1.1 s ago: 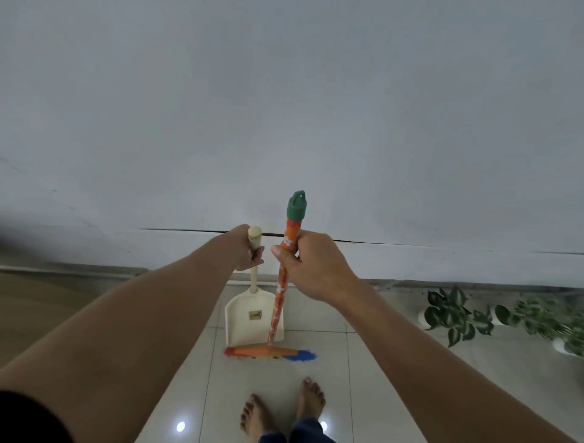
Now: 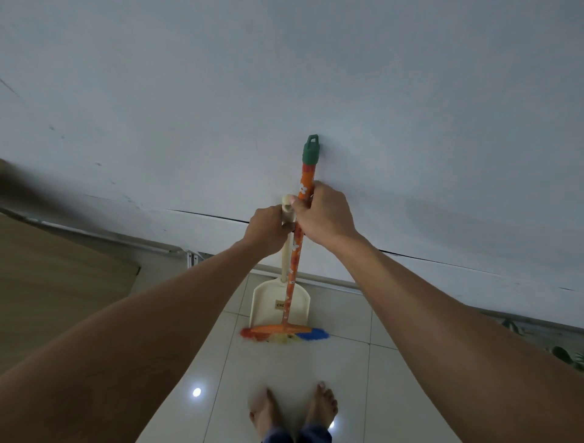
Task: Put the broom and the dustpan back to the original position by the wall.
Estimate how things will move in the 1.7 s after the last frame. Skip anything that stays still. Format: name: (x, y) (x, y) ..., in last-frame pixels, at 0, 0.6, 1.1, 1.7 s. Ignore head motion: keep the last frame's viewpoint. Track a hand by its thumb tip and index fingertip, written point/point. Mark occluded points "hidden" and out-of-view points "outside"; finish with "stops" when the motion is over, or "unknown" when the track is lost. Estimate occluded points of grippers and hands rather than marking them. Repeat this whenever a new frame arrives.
orange broom with multicolored bristles: (295, 260) (299, 263) (288, 271) (282, 269)
cream long-handled dustpan: (277, 294) (275, 297) (268, 295) (265, 295)
left hand: (289, 222)/(287, 221) (293, 225)/(283, 224) (288, 229)/(279, 221) (282, 242)/(271, 228)
right hand: (289, 192)/(300, 194) (302, 195)/(311, 198) (298, 212)/(306, 215) (285, 222)/(299, 210)

